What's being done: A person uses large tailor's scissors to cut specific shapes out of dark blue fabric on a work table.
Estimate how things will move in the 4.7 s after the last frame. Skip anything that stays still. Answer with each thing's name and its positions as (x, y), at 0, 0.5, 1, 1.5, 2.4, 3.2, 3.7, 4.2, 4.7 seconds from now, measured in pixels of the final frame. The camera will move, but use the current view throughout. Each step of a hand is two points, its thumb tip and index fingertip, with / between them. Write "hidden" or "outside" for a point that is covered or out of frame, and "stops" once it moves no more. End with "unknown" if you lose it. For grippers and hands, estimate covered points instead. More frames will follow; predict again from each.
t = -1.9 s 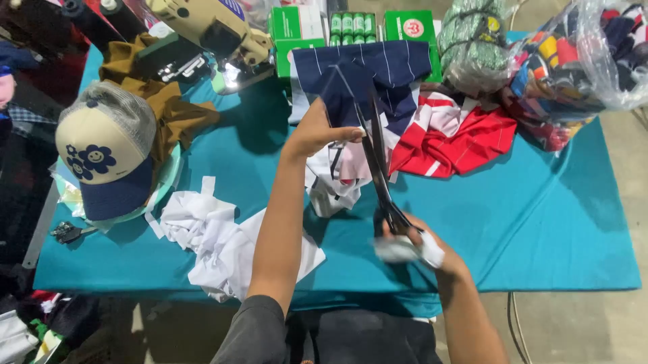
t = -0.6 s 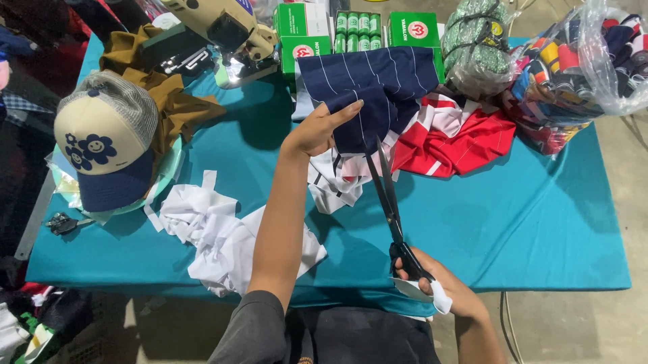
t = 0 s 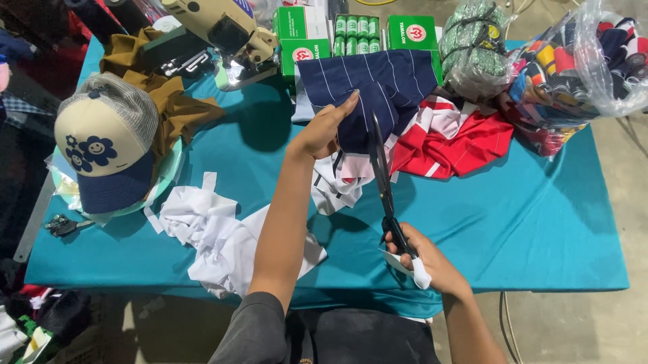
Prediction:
large black tailor's scissors: (385, 192) (375, 158) (377, 149) (373, 153) stops
left hand: (355, 89)/(346, 111) (354, 92)/(348, 113) (344, 82)/(335, 86) (340, 85)/(350, 77) (341, 76)/(349, 92) (333, 80)/(346, 86) (335, 79)/(335, 67) stops
right hand: (396, 258)/(384, 242) (379, 224)/(370, 210) (383, 213)/(368, 201) (378, 218)/(375, 202) (390, 224)/(374, 209) (379, 216)/(371, 204) (382, 218)/(372, 204) (378, 214)/(373, 206) (374, 209)/(375, 206)

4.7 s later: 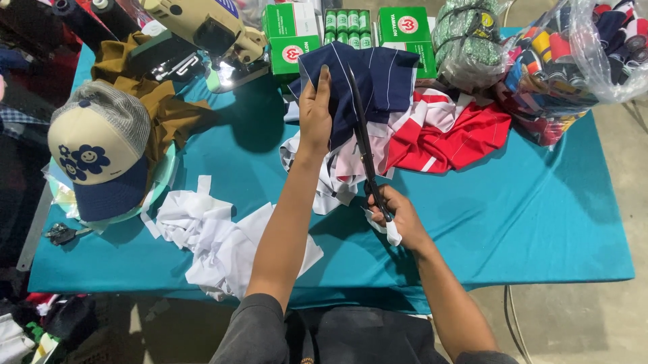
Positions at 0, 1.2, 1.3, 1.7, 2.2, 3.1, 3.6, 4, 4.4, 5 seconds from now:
left hand: (325, 77)/(326, 66) (326, 75)/(332, 67) (323, 78)/(337, 77) (332, 86)/(345, 90) (332, 88)/(345, 92) (324, 79)/(342, 75) (324, 79)/(342, 75) (325, 78)/(342, 75) (324, 79)/(342, 78) (326, 76)/(344, 83)
right hand: (368, 208)/(370, 204) (387, 222)/(369, 207) (381, 225)/(370, 214) (375, 211)/(370, 197) (371, 203)/(370, 195) stops

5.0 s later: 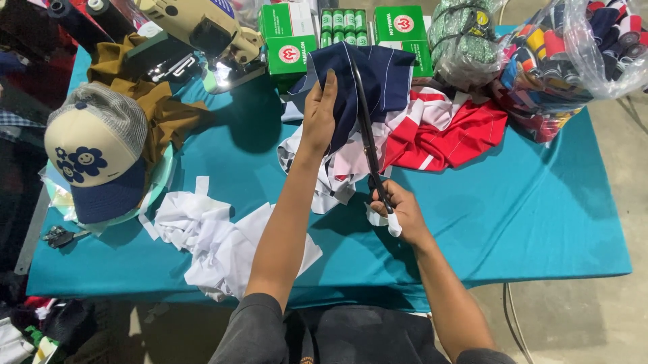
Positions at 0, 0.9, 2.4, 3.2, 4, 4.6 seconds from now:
large black tailor's scissors: (369, 143) (419, 191) (374, 144) (372, 144) (375, 128) (360, 136)
left hand: (322, 76)/(340, 82) (341, 83)/(347, 77) (343, 90)/(351, 78) (349, 90)/(360, 91) (359, 91)/(346, 61) (324, 67)/(332, 94)
right hand: (367, 200)/(371, 198) (453, 258)/(416, 246) (381, 205)/(368, 193) (371, 206)/(367, 193) (380, 191)/(366, 180) (363, 192)/(364, 179)

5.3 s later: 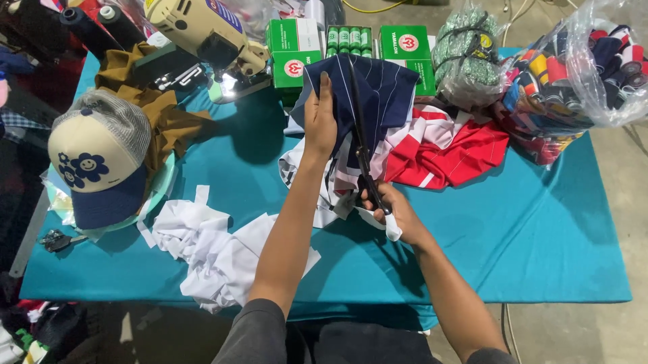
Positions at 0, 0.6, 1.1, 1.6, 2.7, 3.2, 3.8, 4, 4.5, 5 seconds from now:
left hand: (321, 79)/(341, 99) (325, 83)/(346, 100) (324, 85)/(344, 101) (325, 88)/(346, 102) (326, 90)/(348, 99) (329, 97)/(352, 104) (339, 99)/(358, 97) (339, 101)/(358, 93) (339, 101)/(354, 87) (338, 100)/(354, 89)

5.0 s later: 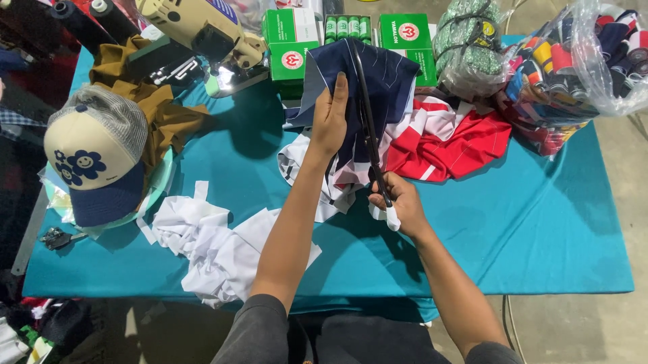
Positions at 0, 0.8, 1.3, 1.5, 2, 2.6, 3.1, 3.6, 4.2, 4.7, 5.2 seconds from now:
large black tailor's scissors: (371, 140) (378, 160) (423, 201) (434, 190) (433, 184) (418, 192) (396, 228) (382, 212) (385, 214) (380, 175) (366, 157)
dark blue pinstriped fabric: (360, 89) (367, 100) (356, 73) (352, 73) (350, 84) (354, 103) (356, 107) (353, 113) (352, 110) stops
left hand: (336, 91)/(353, 79) (334, 83)/(350, 102) (301, 44)/(333, 29) (321, 36)/(329, 23) (314, 46)/(317, 45) (360, 69)/(364, 74) (330, 101)/(337, 93) (338, 102)/(341, 90) (340, 98)/(340, 90) (358, 106)/(361, 116) (332, 95)/(348, 105)
right hand: (365, 195)/(371, 192) (383, 205)/(379, 206) (437, 247)/(422, 250) (438, 245)/(427, 237) (428, 252)/(418, 233) (438, 268)/(409, 228) (432, 302)/(395, 264) (414, 288)/(388, 253) (417, 291)/(387, 256) (396, 251)/(370, 220) (384, 219)/(363, 199)

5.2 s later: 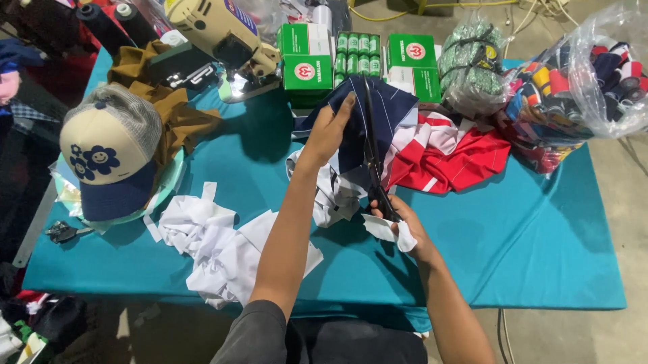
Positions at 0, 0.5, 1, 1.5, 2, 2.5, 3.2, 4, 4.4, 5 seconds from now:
large black tailor's scissors: (373, 165) (375, 163) (378, 162) (377, 162) (378, 164) (382, 164) (380, 162) (381, 167) (427, 230) (403, 235)
dark blue pinstriped fabric: (362, 118) (363, 112) (365, 110) (365, 109) (365, 110) (364, 110) (365, 109) (366, 116) (356, 115) (367, 131)
left hand: (342, 105)/(356, 116) (343, 92)/(363, 95) (344, 92)/(364, 95) (343, 88)/(364, 95) (342, 95)/(361, 104) (346, 103)/(364, 110) (348, 100)/(367, 104) (347, 93)/(369, 100) (321, 84)/(342, 75) (342, 115)/(352, 103)
right hand: (389, 224)/(367, 206) (384, 221)/(370, 204) (385, 215)/(374, 201) (383, 211)/(374, 201) (381, 214)/(372, 205) (387, 213)/(378, 202) (384, 210)/(378, 204) (380, 218)/(377, 212) (455, 297)/(424, 280) (428, 308)/(400, 282)

